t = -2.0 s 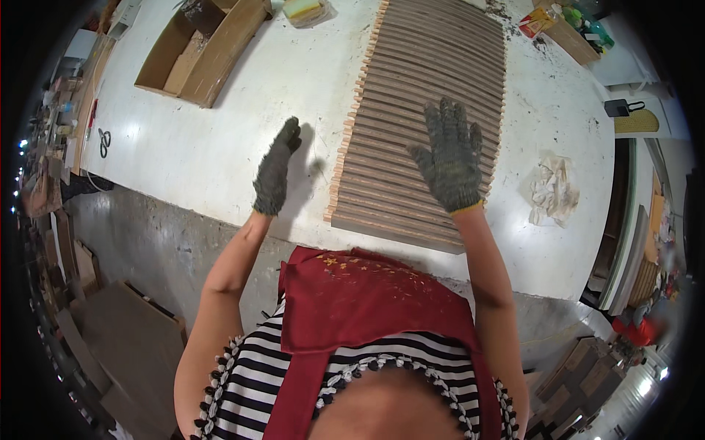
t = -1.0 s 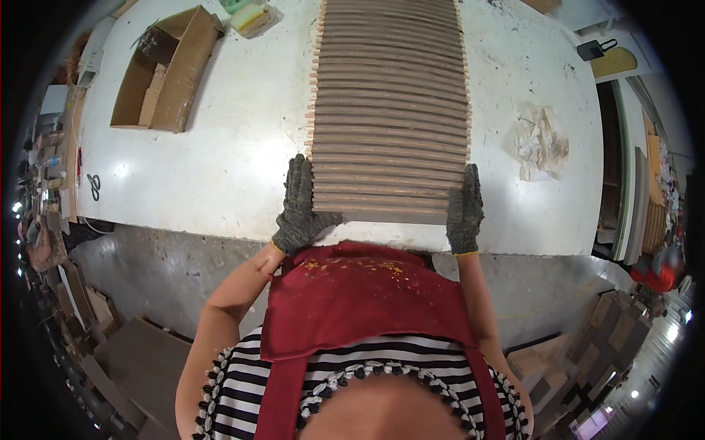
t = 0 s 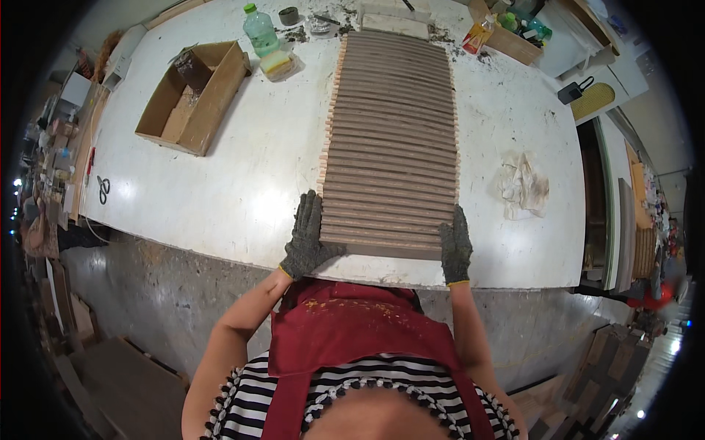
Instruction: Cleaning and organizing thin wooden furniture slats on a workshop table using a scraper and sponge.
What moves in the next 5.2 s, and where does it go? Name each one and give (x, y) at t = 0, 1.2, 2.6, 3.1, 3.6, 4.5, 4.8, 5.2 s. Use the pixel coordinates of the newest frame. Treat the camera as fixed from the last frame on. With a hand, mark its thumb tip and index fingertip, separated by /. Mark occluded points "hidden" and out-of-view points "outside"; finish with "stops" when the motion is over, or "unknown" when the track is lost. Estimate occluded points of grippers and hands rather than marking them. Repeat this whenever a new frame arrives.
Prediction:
yellow sponge coated with gray paste: (277, 64) (277, 64) (277, 64) (282, 65) (273, 60) (200, 174) (186, 194) (162, 236)
left hand: (345, 249)/(319, 199) (351, 249)/(322, 198) (272, 237)/(257, 205) (262, 238)/(262, 210) (259, 235)/(260, 209) (212, 188)/(185, 166) (193, 203)/(166, 186) (177, 242)/(156, 225)
right hand: (442, 226)/(458, 208) (355, 203)/(370, 166) (309, 121)/(304, 91) (293, 66)/(284, 53) (283, 63)/(275, 47) (213, 177)/(214, 165) (207, 187)/(207, 166) (160, 220)/(143, 206)

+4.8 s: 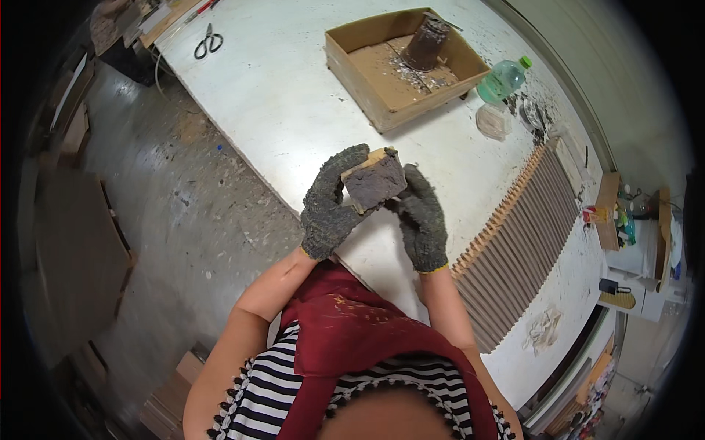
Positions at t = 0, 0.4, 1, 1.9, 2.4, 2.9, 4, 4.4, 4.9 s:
yellow sponge coated with gray paste: (374, 181) (321, 206) (263, 223) (243, 187) (393, 110) (373, 133) (323, 202) (325, 200) (364, 139)
flat metal scraper: (439, 20) (439, 20) (439, 20) (439, 20) (439, 20) (425, 30) (296, 81) (308, 82) (405, 94)
brown-stained plastic cup: (426, 45) (426, 45) (426, 45) (426, 45) (426, 45) (411, 58) (306, 110) (314, 101) (314, 101)
left hand: (380, 202)/(360, 152) (322, 220)/(309, 181) (273, 240)/(249, 202) (252, 199)/(231, 180) (389, 129)/(391, 79) (363, 149)/(373, 108) (312, 226)/(325, 179) (314, 220)/(325, 176) (367, 159)/(355, 122)
right hand: (407, 200)/(407, 168) (341, 196)/(335, 163) (277, 200)/(269, 193) (319, 194)/(311, 176) (438, 31)/(450, 9) (420, 44)/(426, 32) (307, 105)/(310, 74) (331, 86)/(335, 78) (424, 97)/(425, 91)

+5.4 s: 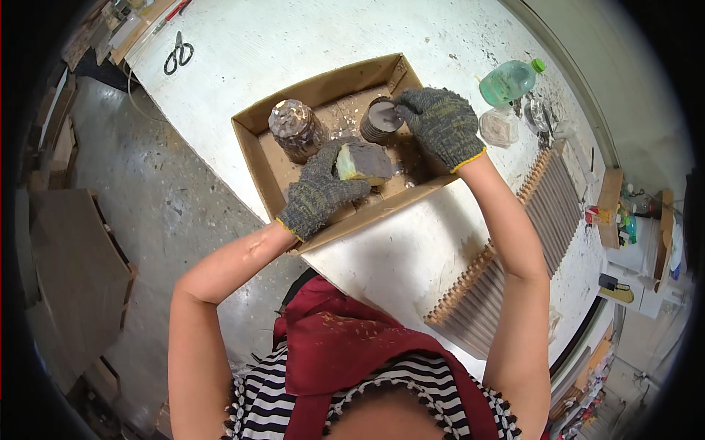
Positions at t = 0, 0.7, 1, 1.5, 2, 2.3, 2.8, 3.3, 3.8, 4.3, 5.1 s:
yellow sponge coated with gray paste: (365, 162) (365, 154) (370, 146) (370, 146) (372, 143) (368, 143) (375, 141) (371, 141) (366, 137) (364, 135) (360, 141)
flat metal scraper: (395, 110) (409, 115) (405, 118) (408, 114) (389, 148) (408, 141) (386, 151) (412, 132) (421, 134) (398, 160) (401, 115)
left hand: (368, 186)/(354, 147) (368, 181)/(355, 140) (375, 174)/(360, 133) (374, 174)/(359, 134) (381, 167)/(362, 126) (376, 163)/(359, 124) (373, 160)/(360, 120) (373, 158)/(358, 121) (371, 159)/(353, 120) (367, 156)/(350, 125) (368, 164)/(350, 129)
right hand: (405, 111)/(404, 105) (418, 117)/(422, 110) (418, 124)/(421, 118) (429, 130)/(428, 121) (414, 174)/(409, 159) (425, 168)/(423, 156) (410, 173)/(406, 160) (428, 159)/(423, 147) (437, 161)/(433, 149) (423, 182)/(419, 166) (414, 122)/(419, 116)

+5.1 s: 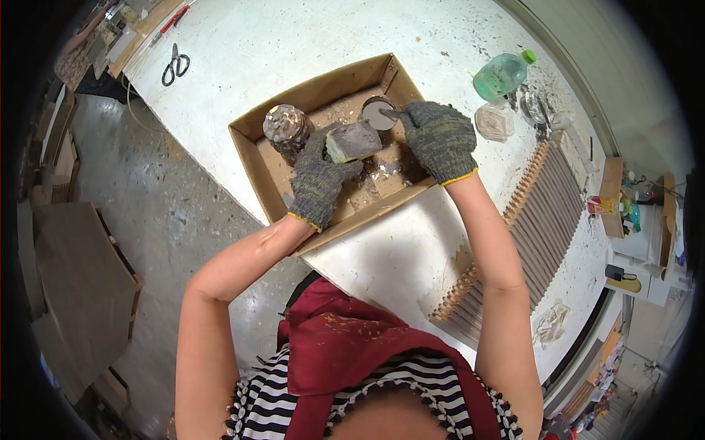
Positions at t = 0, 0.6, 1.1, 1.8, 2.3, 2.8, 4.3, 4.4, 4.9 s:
flat metal scraper: (392, 113) (411, 108) (398, 138) (404, 132) (390, 157) (402, 143) (379, 154) (409, 134) (407, 143)
left hand: (362, 164)/(343, 131) (364, 163)/(346, 132) (360, 157)/(346, 125) (362, 156)/(349, 124) (357, 157)/(342, 125) (370, 159)/(352, 122) (358, 156)/(350, 128) (357, 155)/(352, 129) (365, 157)/(357, 126)
right hand: (406, 120)/(411, 113) (434, 126)/(431, 119) (420, 165)/(415, 153) (418, 162)/(419, 148) (413, 175)/(410, 164) (425, 165)/(423, 155) (412, 167)/(408, 155) (428, 158)/(422, 143) (430, 176)/(423, 156)

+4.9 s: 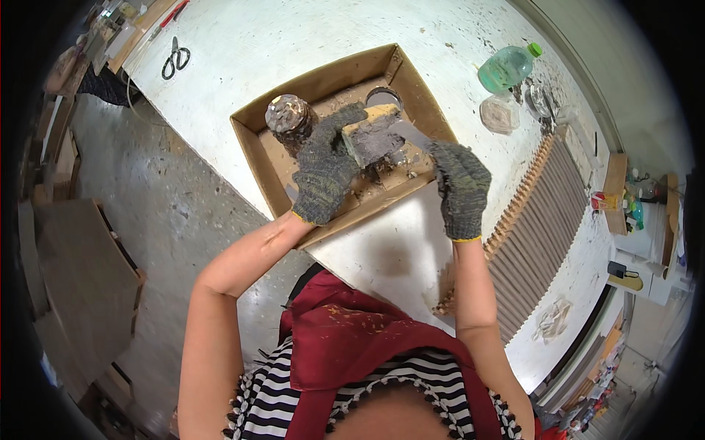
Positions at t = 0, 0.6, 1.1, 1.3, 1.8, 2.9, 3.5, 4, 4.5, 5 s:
flat metal scraper: (413, 134) (386, 157) (409, 105) (395, 108) (411, 105) (395, 144) (400, 136) (405, 126) (398, 140) (399, 138)
left hand: (370, 148)/(363, 116) (366, 148)/(357, 118) (364, 165)/(356, 137) (369, 162)/(355, 133) (370, 160)/(354, 129) (374, 161)/(356, 130) (374, 156)/(366, 126) (366, 151)/(358, 125) stops
right hand: (436, 168)/(429, 148) (418, 172)/(413, 163) (437, 114)/(438, 105) (408, 113)/(412, 107) (433, 122)/(437, 112) (419, 164)/(416, 154) (426, 158)/(422, 148) (431, 146)/(426, 137) (423, 162)/(415, 147) (425, 158)/(417, 142)

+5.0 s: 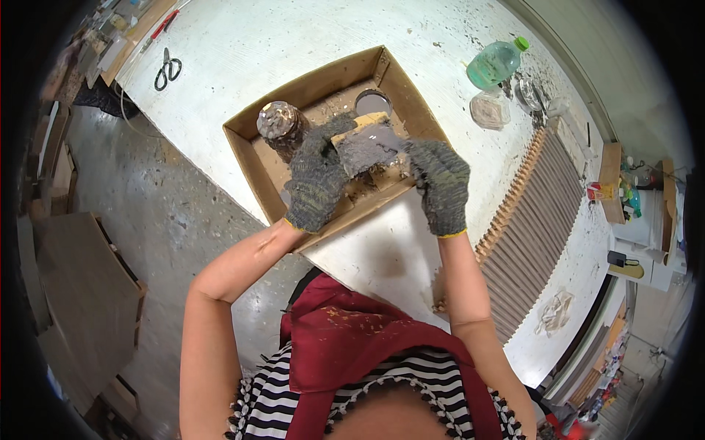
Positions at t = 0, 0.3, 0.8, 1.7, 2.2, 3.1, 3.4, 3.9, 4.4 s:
yellow sponge coated with gray paste: (366, 144) (360, 142) (351, 132) (361, 134) (367, 135) (367, 146) (359, 151) (284, 221) (280, 226)
flat metal scraper: (389, 139) (415, 127) (393, 156) (384, 154) (387, 140) (415, 136) (399, 136) (248, 100) (257, 60)
brown-stained plastic cup: (284, 130) (284, 130) (284, 130) (284, 130) (284, 130) (284, 130) (284, 130) (283, 136) (305, 131)
left hand: (355, 153)/(349, 127) (360, 154)/(350, 124) (357, 153)/(346, 125) (361, 154)/(353, 125) (378, 164)/(360, 128) (366, 163)/(356, 130) (357, 164)/(347, 131) (305, 246)/(267, 200) (300, 252)/(260, 206)
right hand: (416, 157)/(407, 142) (434, 158)/(433, 139) (415, 182)/(412, 163) (414, 168)/(409, 160) (416, 166)/(412, 147) (444, 145)/(434, 144) (427, 156)/(419, 142) (281, 103)/(279, 89) (292, 68)/(281, 56)

